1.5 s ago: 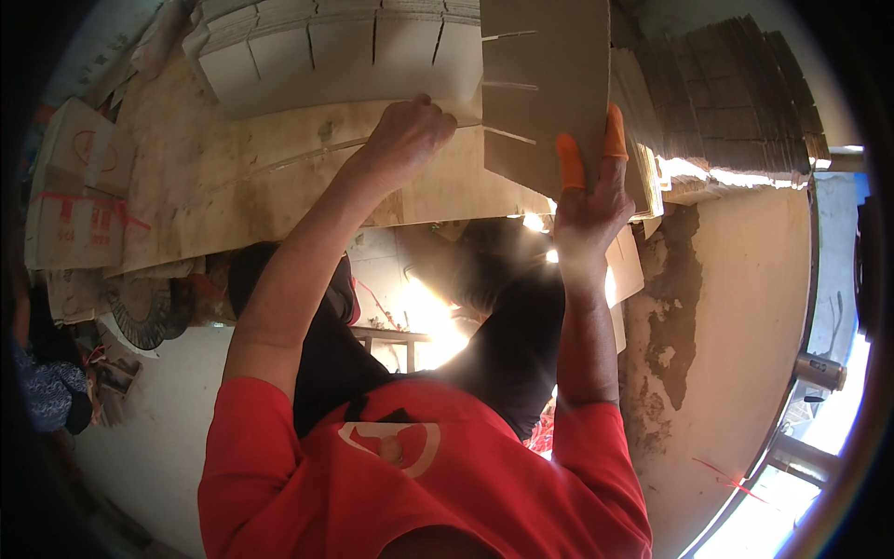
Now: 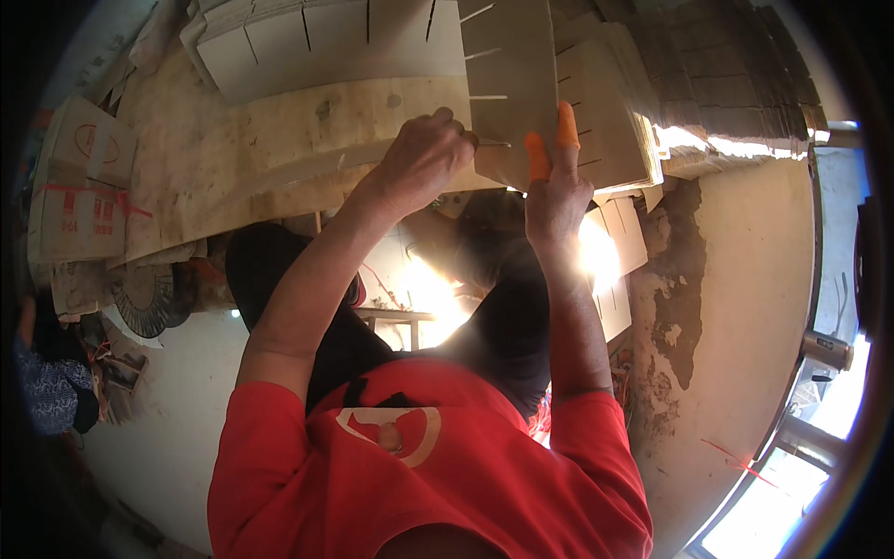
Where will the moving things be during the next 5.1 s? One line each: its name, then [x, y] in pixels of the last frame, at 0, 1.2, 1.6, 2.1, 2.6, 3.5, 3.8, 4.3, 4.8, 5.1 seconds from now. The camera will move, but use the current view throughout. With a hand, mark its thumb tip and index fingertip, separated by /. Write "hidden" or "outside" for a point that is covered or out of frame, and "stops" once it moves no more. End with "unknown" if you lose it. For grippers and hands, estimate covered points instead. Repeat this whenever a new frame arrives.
short slotted cardboard divider: [510, 84] [495, 42] [503, 35] [506, 45] [502, 50] [521, 79] [519, 78] [508, 83] [505, 56] [501, 50]
long slotted cardboard strip: [356, 159] [393, 170] [385, 167] [385, 172] [388, 184] [397, 207] [398, 210] [397, 200] [407, 208] [404, 211]
long slotted cardboard strip: [335, 45] [335, 45] [327, 42] [323, 67] [345, 108] [353, 133] [347, 140] [389, 156] stops
left hand: [450, 154]/[452, 154] [385, 22]/outside [387, 14]/[399, 6] [396, 60]/[402, 59] [428, 96]/[436, 96] [436, 132]/[443, 131] [442, 134]/[454, 131] [471, 165]/[469, 135] [380, 11]/outside [379, 13]/outside
right hand: [535, 144]/[567, 105] [522, 154]/[542, 117] [527, 146]/[554, 116] [527, 149]/[559, 112] [529, 160]/[562, 118] [533, 188]/[563, 149] [529, 184]/[557, 146] [515, 180]/[532, 155] [521, 174]/[533, 148] [518, 173]/[533, 147]

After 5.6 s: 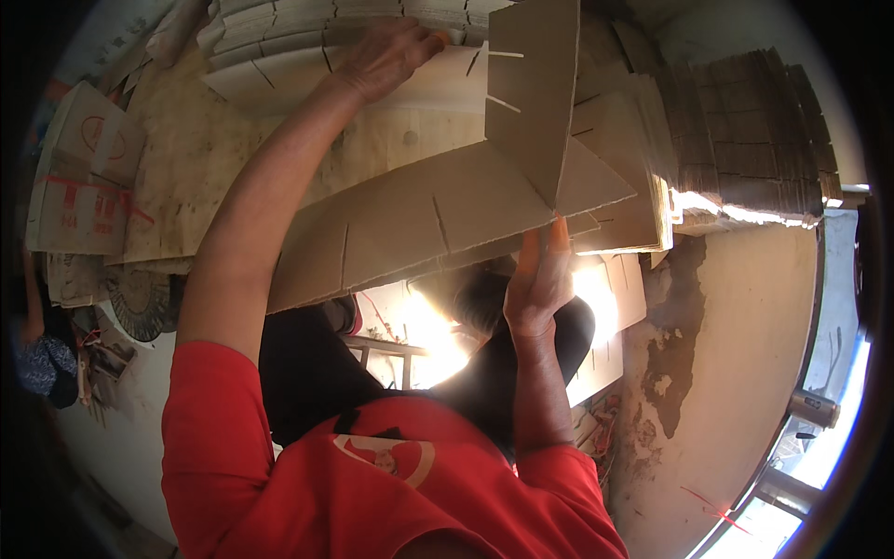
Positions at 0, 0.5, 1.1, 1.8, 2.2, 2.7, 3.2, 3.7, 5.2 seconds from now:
short slotted cardboard divider: [534, 101] [529, 98] [531, 121] [521, 104] [517, 102] [508, 111] [500, 120] [495, 120] [499, 168]
long slotted cardboard strip: [412, 268] [406, 270] [405, 254] [404, 263] [400, 271] [394, 263] [393, 258] [396, 256] [396, 216]
long slotted cardboard strip: [402, 221] [399, 224] [405, 211] [403, 224] [394, 234] [392, 227] [392, 224] [392, 223] [391, 181]
long slotted cardboard strip: [342, 78] [350, 109] [369, 154] [403, 163] [392, 172] [391, 178] [393, 182] [392, 179] [382, 139]
long slotted cardboard strip: hidden [353, 62] [353, 62] [353, 62] [334, 78] [336, 109] [339, 116] [338, 125] [374, 104]
left hand: [419, 52]/[430, 44] [422, 88]/[434, 90] [464, 135]/[467, 139] [413, 45]/[431, 21] [419, 57]/[431, 52] [428, 78]/[443, 77] [427, 89]/[440, 84] [421, 96]/[432, 85] [279, 146]/[282, 121]
right hand: [534, 236]/[553, 212] [530, 237]/[554, 213] [530, 241]/[561, 207] [525, 233]/[557, 212] [526, 241]/[548, 213] [525, 240]/[543, 212] [521, 238]/[541, 206] [523, 238]/[544, 200] [636, 219]/[659, 200]

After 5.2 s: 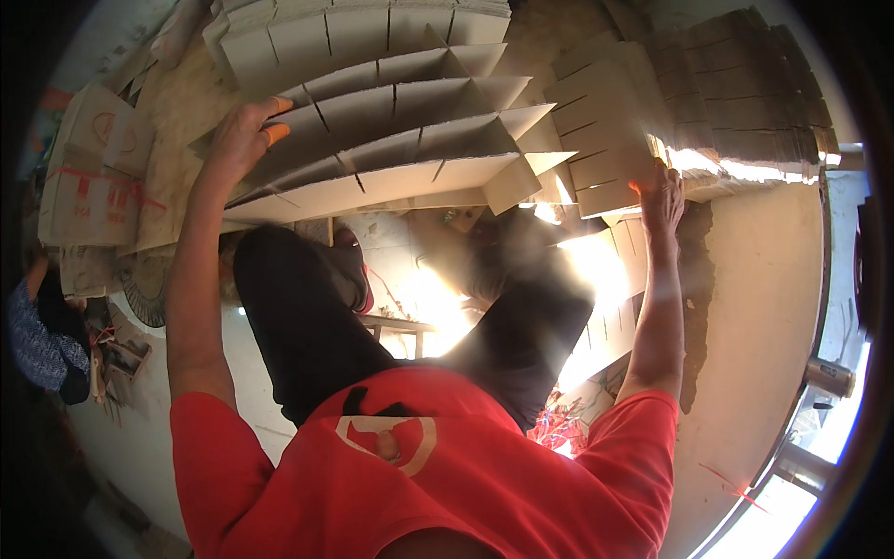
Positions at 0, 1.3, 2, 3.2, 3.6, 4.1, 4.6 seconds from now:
short slotted cardboard divider: [492, 129] [454, 110] stops
long slotted cardboard strip: [398, 182] [396, 185] [375, 188] [350, 190] stops
long slotted cardboard strip: [391, 150] [400, 145] [400, 145] [340, 152] [316, 153] stops
long slotted cardboard strip: [380, 108] [302, 116] stops
long slotted cardboard strip: [370, 77] [295, 96] [295, 96] [295, 96] [307, 86] [310, 86] [319, 79]
short slotted cardboard divider: [603, 133] [636, 73] [495, 86] [456, 86] [440, 80] [418, 90] [404, 96]
left hand: [284, 124]/[287, 101] [400, 151]/[392, 121] [358, 187]/[357, 173] [355, 127]/[354, 106] [334, 66]/[329, 61] [330, 65]/[321, 68] [332, 65]/[329, 56]
right hand: [635, 181]/[657, 161] [710, 117]/[705, 110] [567, 114]/[566, 80] [513, 114]/[511, 59] [517, 116]/[518, 57] [476, 147]/[468, 92] [462, 142]/[446, 93]

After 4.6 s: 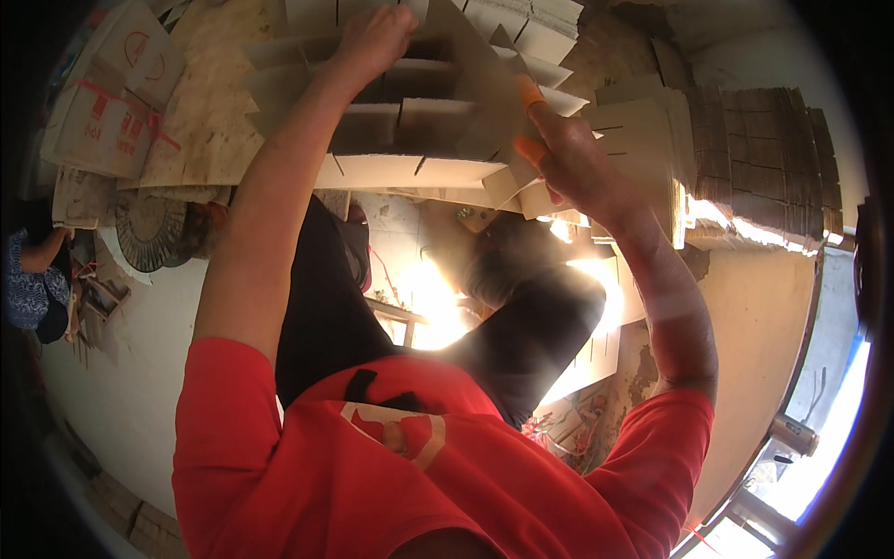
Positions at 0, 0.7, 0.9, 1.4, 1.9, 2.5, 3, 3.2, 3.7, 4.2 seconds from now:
short slotted cardboard divider: [556, 125] [556, 125] [556, 125] [556, 125] [556, 125] [556, 125] [556, 125] [573, 142] hidden hidden
long slotted cardboard strip: [398, 170] [413, 167] [422, 165] [423, 165] [429, 165] [446, 159] [446, 159] [435, 157] [416, 160] [414, 161]
long slotted cardboard strip: [395, 126] [395, 126] [395, 126] [395, 126] [395, 126] [395, 126] [395, 126] [435, 117] [403, 115] [407, 117]
long slotted cardboard strip: [394, 81] [394, 81] [394, 81] [394, 81] [394, 81] [394, 81] [394, 81] [432, 82] [375, 77] [386, 80]
long slotted cardboard strip: [384, 49] [383, 37] [383, 37] [383, 37] [383, 37] [383, 37] [383, 37] [415, 45] [371, 41] [424, 50]
short slotted cardboard divider: [482, 91] [501, 97] [505, 99] [504, 103] [495, 111] [505, 120] [505, 120] [496, 126] hidden hidden
short slotted cardboard divider: [636, 161] [636, 161] [636, 161] [636, 161] [636, 161] [636, 161] [637, 171] [664, 138] [502, 92] [456, 84]
left hand: [397, 39]/[397, 29] [436, 158]/[437, 150] [434, 152]/[437, 145] [438, 154]/[438, 148] [444, 156]/[449, 147] [503, 181]/[524, 106] [385, 149]/[382, 97] [372, 158]/[366, 120] [385, 152]/[385, 142] [384, 150]/[383, 143]
right hand: [525, 151]/[518, 99] [517, 176]/[538, 139] [501, 169]/[532, 161] [495, 180]/[507, 173] [492, 191]/[502, 188] [669, 206]/[683, 198] [659, 197]/[675, 199] [696, 183]/[711, 189] [581, 110]/[611, 50] [527, 91]/[544, 30]

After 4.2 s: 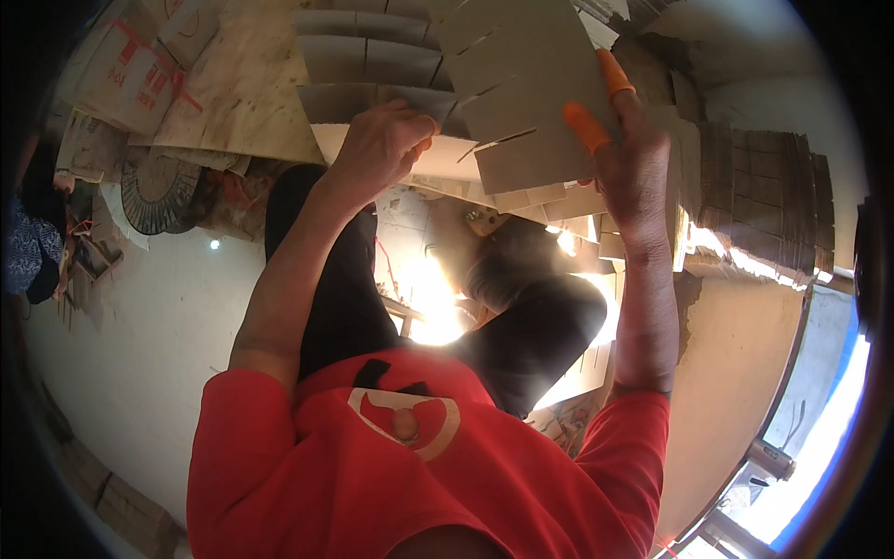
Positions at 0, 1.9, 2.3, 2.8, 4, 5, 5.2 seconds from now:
long slotted cardboard strip: [447, 157] [456, 156] [484, 161] [484, 161] [452, 182] [449, 163] [457, 174]
short slotted cardboard divider: [524, 91] [463, 108] [475, 112] stops
short slotted cardboard divider: [647, 190] [647, 190] [647, 190] [691, 177] [436, 72] [390, 72] [375, 73]
left hand: [423, 142]/[424, 134] [425, 146]/[438, 124] [451, 170]/[500, 120] [381, 139]/[390, 92] [380, 140]/[380, 131] [385, 134]/[388, 121] [388, 134]/[391, 122]
right hand: [579, 109]/[600, 57] [506, 170]/[504, 124] [654, 213]/[685, 204] [701, 211]/[714, 220] [478, 63]/outside [428, 106]/[408, 43] [421, 145]/[394, 82]

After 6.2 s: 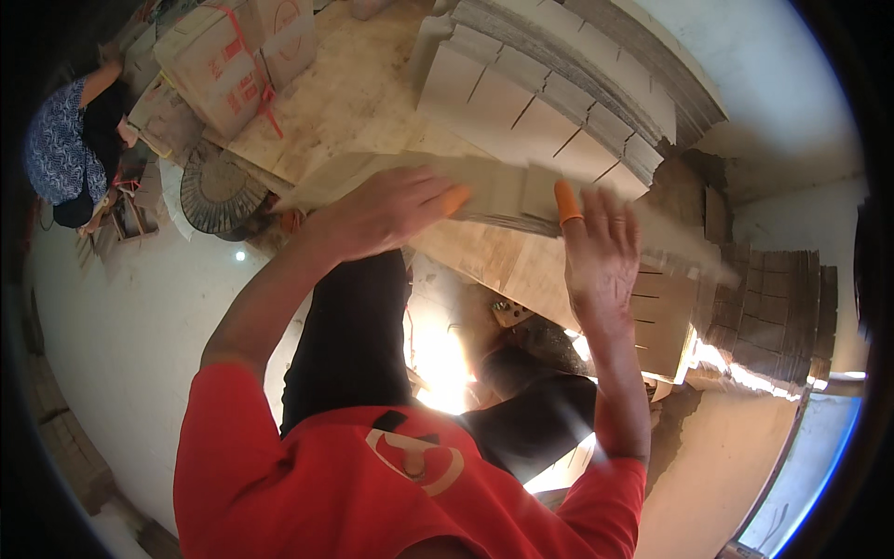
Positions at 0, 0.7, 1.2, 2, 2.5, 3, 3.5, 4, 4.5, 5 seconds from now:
long slotted cardboard strip: [496, 196] [314, 120] [329, 116] [331, 124] stops
short slotted cardboard divider: [664, 319] [664, 319] [677, 312] [754, 257] [728, 229] [708, 235] [718, 244] [735, 252] [733, 247] [730, 244]
long slotted cardboard strip: [528, 123] [528, 123] [528, 123] [528, 123] [537, 143] [512, 167] [520, 151] [531, 152] [531, 148] [542, 146]
left hand: [420, 216]/[445, 196] [314, 175]/[312, 165] [337, 182]/[335, 161] [569, 150]/[587, 128] [582, 146]/[589, 145] [575, 196]/[584, 199] [580, 196]/[584, 197] [581, 156]/[591, 150] [582, 150]/[585, 142] [593, 148]/[594, 150]
right hand: [577, 234]/[575, 206] [666, 323]/[684, 310] [670, 334]/[688, 325] [720, 291]/[737, 284] [693, 251]/[726, 244] [680, 251]/[712, 235] [686, 262]/[713, 247] [736, 299]/[756, 304] [729, 284]/[751, 287] [725, 281]/[749, 282]

